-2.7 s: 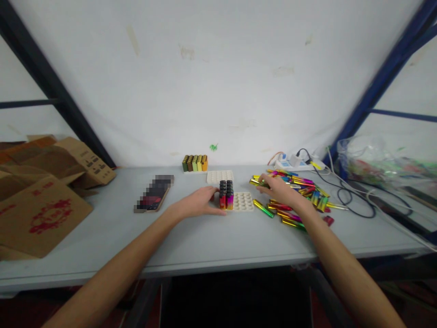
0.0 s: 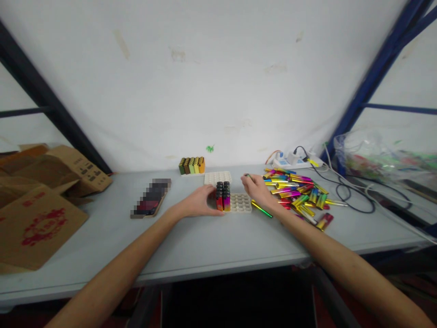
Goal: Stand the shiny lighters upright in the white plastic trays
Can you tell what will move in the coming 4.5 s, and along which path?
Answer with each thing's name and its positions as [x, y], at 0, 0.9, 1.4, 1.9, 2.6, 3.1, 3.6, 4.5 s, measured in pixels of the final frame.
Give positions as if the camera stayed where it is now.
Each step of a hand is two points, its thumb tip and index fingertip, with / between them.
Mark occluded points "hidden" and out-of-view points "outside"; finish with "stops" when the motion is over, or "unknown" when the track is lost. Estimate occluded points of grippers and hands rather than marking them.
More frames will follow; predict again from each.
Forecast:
green and gold lighter: [249, 179] [233, 188] stops
blue and gold lighter: hidden hidden hidden [258, 178] [255, 171] [253, 174] [245, 175] [245, 182]
right hand: [241, 176]/[249, 187] [231, 187]/[238, 193] [242, 181]/[245, 188] [255, 175]/[257, 177] [250, 172]/[248, 170] [245, 173]/[248, 173] [239, 175]/[243, 184] [243, 172]/[243, 188]

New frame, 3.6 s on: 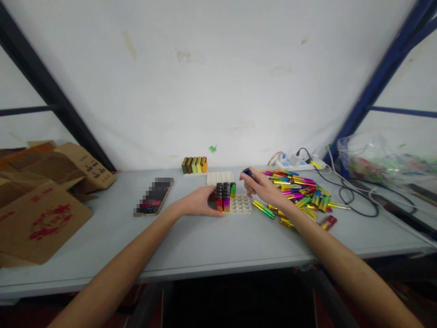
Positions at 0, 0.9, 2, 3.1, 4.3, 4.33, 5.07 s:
blue and gold lighter: [248, 176] [248, 182] [235, 192] [234, 193] [234, 193] [234, 193] hidden
green and gold lighter: [264, 210] [264, 210] hidden [251, 179] [251, 180] [251, 180] [237, 196]
right hand: [242, 176]/[246, 184] [246, 172]/[246, 189] [232, 192]/[238, 195] [248, 176]/[245, 176] [242, 179]/[250, 188] [241, 179]/[249, 188] [233, 195]/[244, 200]

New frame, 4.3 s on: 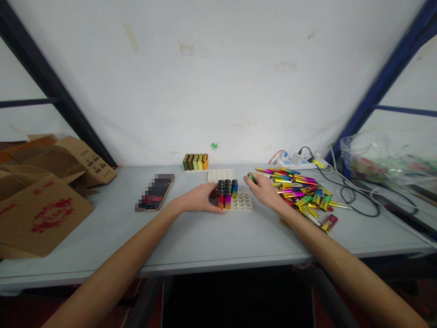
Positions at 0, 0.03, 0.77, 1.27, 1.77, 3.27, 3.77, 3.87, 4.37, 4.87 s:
green and gold lighter: [252, 178] [252, 178] [238, 193] [236, 194] [235, 193] [235, 193] [235, 193] [235, 193] [235, 193] hidden
silver and gold lighter: hidden hidden hidden hidden hidden [252, 180] [252, 179] [252, 179] [248, 186] [236, 198]
right hand: [243, 177]/[251, 186] [243, 176]/[250, 186] [234, 192]/[245, 197] [233, 195]/[243, 197] unknown

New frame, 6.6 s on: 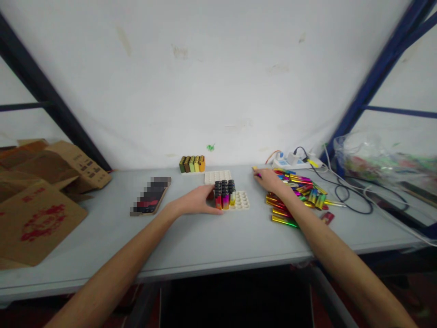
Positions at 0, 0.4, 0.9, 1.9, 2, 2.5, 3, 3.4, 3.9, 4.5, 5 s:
magenta and gold lighter: [257, 171] [253, 178] [249, 178] [249, 179] [249, 179] [248, 177] [239, 186] [234, 199] [234, 198] [231, 201] [231, 201]
blue and gold lighter: hidden hidden hidden hidden hidden hidden hidden hidden hidden [271, 172] [257, 168]
right hand: [256, 177]/[254, 178] [258, 180]/[255, 176] [251, 173]/[249, 172] [246, 172]/[246, 187] [246, 172]/[249, 186] [246, 167]/[241, 180] [238, 183]/[239, 181] [234, 202]/[239, 198] [232, 203]/[239, 203] [269, 179]/[267, 176] [255, 168]/[251, 169]

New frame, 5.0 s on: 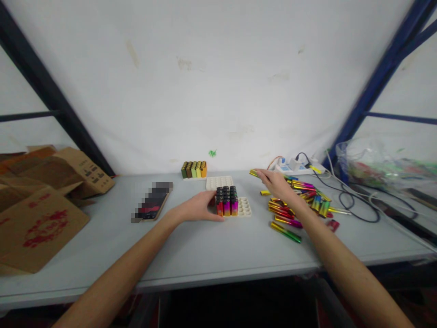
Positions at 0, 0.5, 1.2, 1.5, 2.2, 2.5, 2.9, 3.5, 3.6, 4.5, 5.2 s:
blue and gold lighter: [258, 174] [254, 182] [253, 184] [247, 183] [238, 195] stops
purple and gold lighter: hidden hidden hidden hidden hidden hidden [271, 182] [267, 183] [264, 181] [253, 186] [253, 182]
right hand: [257, 174]/[253, 175] [247, 178]/[248, 185] [243, 181]/[252, 192] [240, 183]/[239, 189] [237, 194]/[243, 199] [237, 197]/[243, 202] [271, 182]/[267, 181] [267, 184]/[266, 180] [265, 183]/[266, 181] [247, 178]/[250, 184] [244, 180]/[254, 192]

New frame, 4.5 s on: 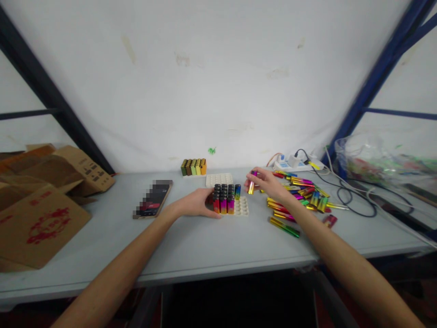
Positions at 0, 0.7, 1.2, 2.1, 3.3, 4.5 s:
purple and gold lighter: [253, 182] [252, 179] [252, 178] [239, 194] stops
red and gold lighter: hidden hidden hidden hidden [260, 172] [250, 183]
right hand: [246, 175]/[249, 181] [244, 176]/[253, 188] [243, 176]/[249, 184] [237, 194]/[242, 194] [261, 173]/[259, 174] [246, 177]/[251, 188]

